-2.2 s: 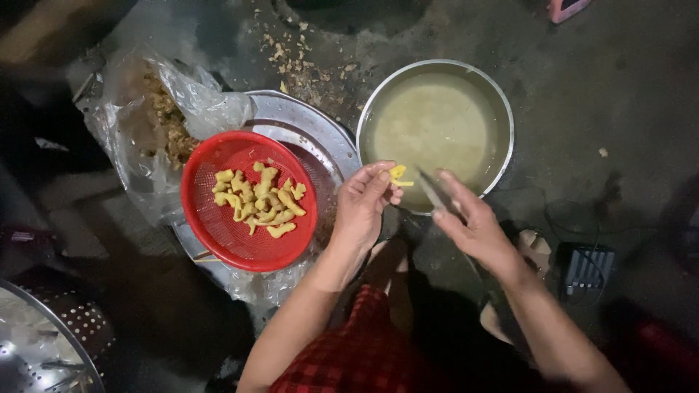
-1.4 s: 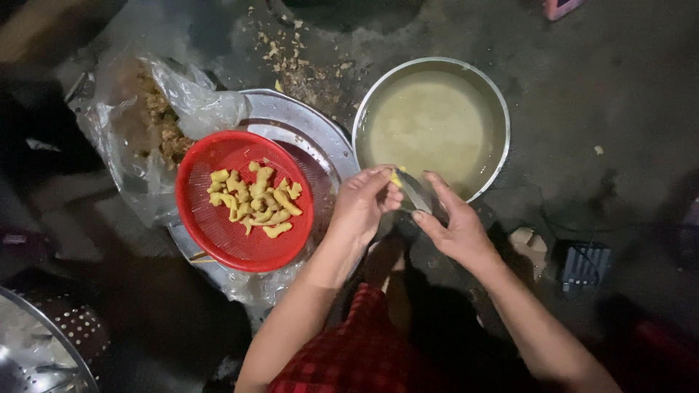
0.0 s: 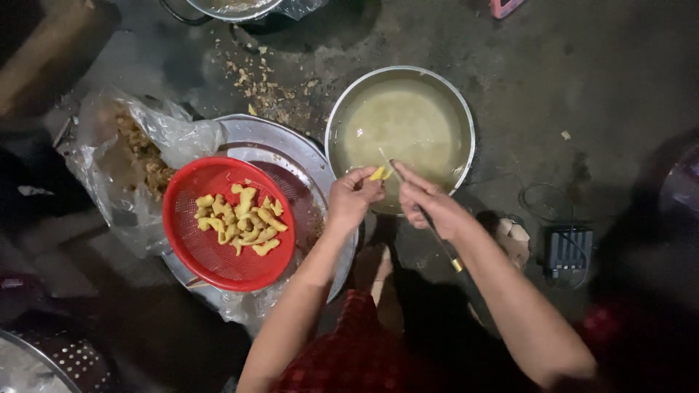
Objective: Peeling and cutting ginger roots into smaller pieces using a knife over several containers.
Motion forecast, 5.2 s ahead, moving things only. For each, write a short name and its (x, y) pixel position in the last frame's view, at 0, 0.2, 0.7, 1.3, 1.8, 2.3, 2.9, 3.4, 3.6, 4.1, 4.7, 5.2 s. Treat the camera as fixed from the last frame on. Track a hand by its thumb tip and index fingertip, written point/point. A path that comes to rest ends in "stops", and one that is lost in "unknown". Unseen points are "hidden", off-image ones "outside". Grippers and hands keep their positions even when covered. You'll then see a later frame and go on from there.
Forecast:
kitchen knife with black handle: (444, 247) (431, 250) (442, 252) (447, 243) (430, 253) (451, 248) (439, 256) (433, 260) (432, 261) (449, 255) (435, 262) (440, 262)
left hand: (377, 181)/(375, 168) (373, 187)/(378, 175) (375, 184)/(371, 174) (369, 175)/(371, 170) (376, 184)/(371, 171) (366, 181)/(361, 172) (363, 182)/(362, 171) (371, 185)/(368, 174) stops
right hand: (403, 187)/(398, 166) (387, 195)/(387, 168) (395, 192)/(393, 166) (411, 183)/(400, 161) (393, 201)/(385, 171) (410, 189)/(399, 165) (403, 173)/(402, 204) (400, 173)/(397, 209) (396, 176)/(395, 209) (406, 171)/(407, 201) (390, 198)/(378, 177) (396, 200)/(384, 171)

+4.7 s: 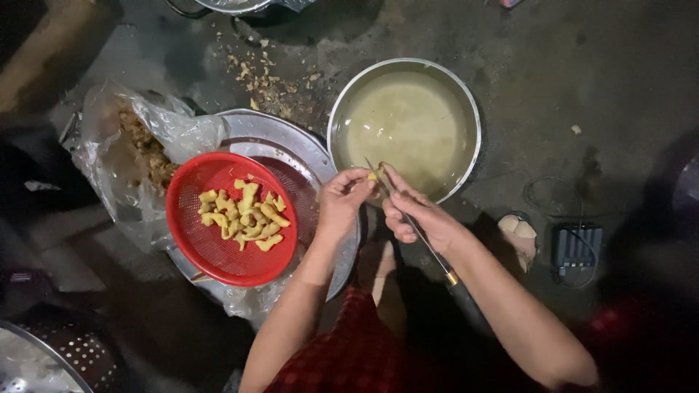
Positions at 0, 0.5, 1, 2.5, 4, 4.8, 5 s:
kitchen knife with black handle: (438, 260) (444, 260) (461, 246) (441, 250) (444, 250) (442, 253) (433, 254)
peeled yellow ginger piece: (372, 177) (375, 178) (374, 180) (348, 170) (354, 164) (357, 180) (356, 168)
left hand: (373, 181)/(369, 171) (374, 183)/(371, 173) (378, 189)/(363, 160) (355, 177)/(348, 162) (350, 170)/(345, 158) (357, 184)/(362, 178) (352, 177)/(353, 166)
right hand: (393, 194)/(381, 173) (399, 196)/(387, 166) (415, 161)/(414, 188) (387, 214)/(388, 170) (387, 209)/(394, 161) (382, 214)/(389, 171) (378, 211)/(389, 166)

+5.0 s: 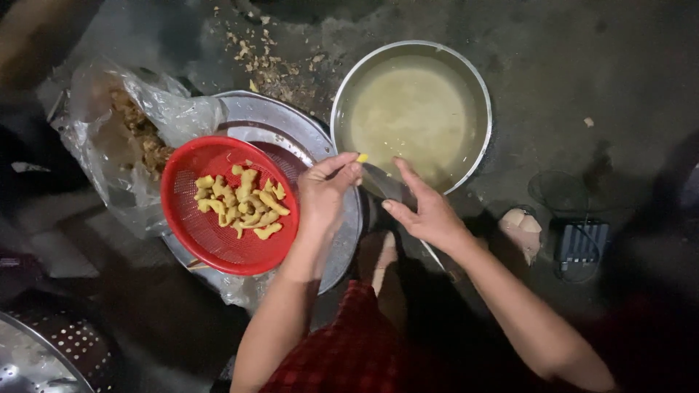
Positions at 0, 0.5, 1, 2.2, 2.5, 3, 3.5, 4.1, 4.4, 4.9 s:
kitchen knife with black handle: (439, 250) (463, 217) (452, 235) (457, 248) (444, 252) (442, 253) (441, 258) (455, 252) (438, 258) (454, 259)
peeled yellow ginger piece: (362, 158) (376, 146) (392, 154) (373, 172) (374, 173) (371, 171) (370, 171) (368, 177) (372, 175) (371, 181)
left hand: (358, 167)/(358, 156) (377, 154)/(381, 142) (389, 157)/(386, 148) (367, 172)/(365, 151) (369, 181)/(372, 160) (365, 176)/(369, 158) (364, 174)/(364, 164) (361, 178)/(361, 167) (370, 182)/(368, 169) (371, 188)/(368, 173)
right hand: (383, 204)/(396, 157) (428, 151)/(428, 136) (406, 168)/(408, 146) (413, 183)/(401, 158) (390, 204)/(381, 164) (391, 202)/(382, 162) (395, 196)/(385, 158) (410, 184)/(398, 157) (385, 205)/(379, 162) (406, 194)/(391, 159)

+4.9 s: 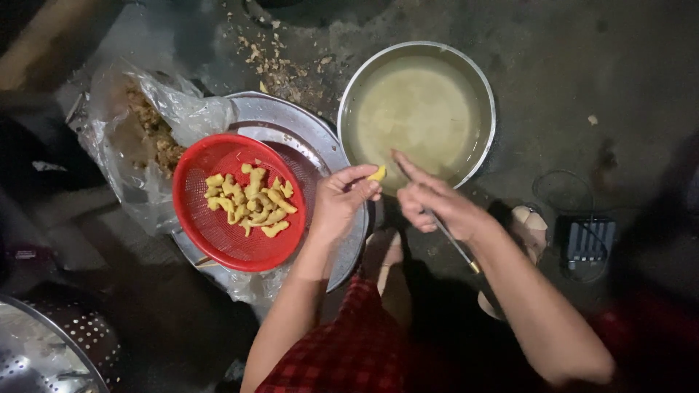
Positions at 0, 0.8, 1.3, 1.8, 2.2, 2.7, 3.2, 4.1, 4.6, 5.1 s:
kitchen knife with black handle: (460, 250) (452, 252) (469, 243) (450, 246) (466, 241) (447, 242) (461, 233) (474, 218) (457, 215) (475, 226)
left hand: (377, 182)/(374, 167) (372, 179)/(376, 168) (375, 181)/(384, 176) (381, 188)/(386, 181) (380, 182)/(388, 170) (382, 172)/(389, 167) (382, 174)/(387, 161) (260, 199)/(251, 195) (391, 135)/(392, 138) (403, 143)/(407, 136)
right hand: (412, 186)/(397, 153) (400, 202)/(388, 156) (425, 186)/(405, 151) (401, 198)/(382, 162) (424, 172)/(398, 159) (389, 199)/(389, 155) (419, 160)/(427, 132) (440, 142)/(434, 142) (434, 155)/(439, 143) (442, 159)/(440, 138)

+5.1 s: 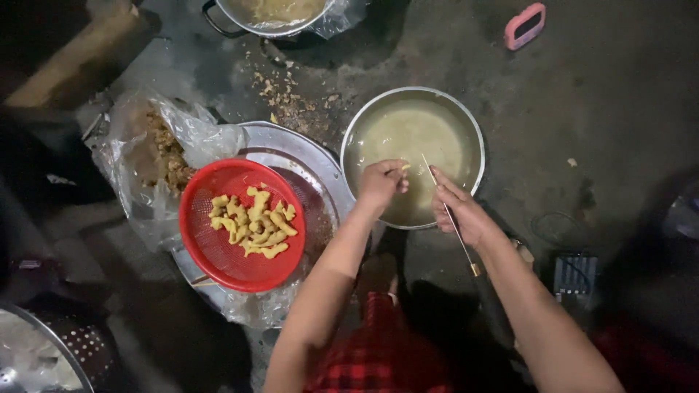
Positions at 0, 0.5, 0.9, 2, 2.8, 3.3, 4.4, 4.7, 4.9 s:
kitchen knife with black handle: (466, 251) (446, 263) (458, 261) (473, 263) (464, 265) (467, 267) (489, 233) (534, 224) (530, 212)
tiny thin ginger piece: (405, 167) (396, 187) (393, 193) (398, 195) (400, 200) (403, 198) hidden hidden hidden
left hand: (400, 170)/(404, 164) (391, 191)/(394, 191) (392, 195)/(395, 192) (394, 204)/(399, 199) (392, 199)/(402, 208) (403, 204)/(406, 200) (286, 217)/(282, 207) (247, 250)/(243, 247) (207, 256)/(223, 260)
right hand: (436, 186)/(434, 167) (405, 209)/(401, 177) (412, 208)/(399, 183) (428, 194)/(418, 174) (419, 215)/(404, 187) (423, 213)/(409, 186) (442, 189)/(436, 150) (454, 189)/(443, 123) (435, 177)/(424, 132)

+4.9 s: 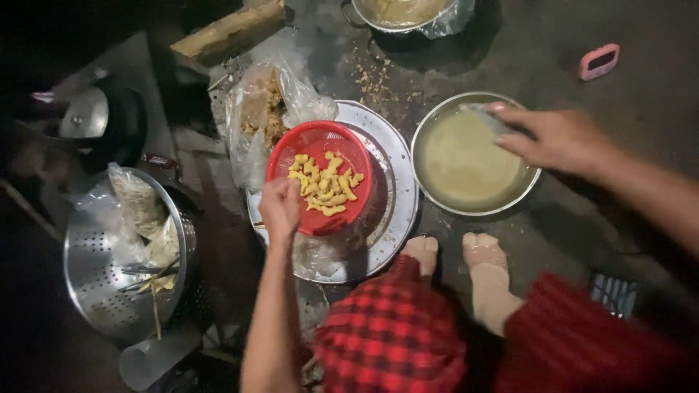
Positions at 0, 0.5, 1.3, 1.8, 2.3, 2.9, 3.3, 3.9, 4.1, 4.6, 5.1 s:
kitchen knife with black handle: (573, 183) (523, 200) (582, 191) (518, 199) (469, 198) (451, 205) (441, 212) (458, 210) (463, 213) (445, 209) (466, 196)
red plastic colander: (319, 178) (319, 178) (317, 181) (346, 187) (358, 205) stops
left hand: (294, 181)/(301, 192) (323, 190)/(328, 163) (333, 225)/(341, 236) (348, 239)/(344, 243) (355, 204)/(332, 198) (450, 231)/(447, 227) (445, 235)/(443, 230) (466, 227)/(464, 225) (471, 231)/(469, 228) (447, 228)/(447, 225) (492, 216)/(473, 205)
right hand: (498, 142)/(494, 112) (470, 160)/(469, 138) (508, 151)/(503, 117) (460, 145)/(459, 128) (451, 157)/(452, 143) (470, 134)/(468, 142) (493, 159)/(489, 154) (461, 157)/(458, 171) (465, 161)/(466, 170) (516, 110)/(507, 112) (444, 171)/(460, 130)

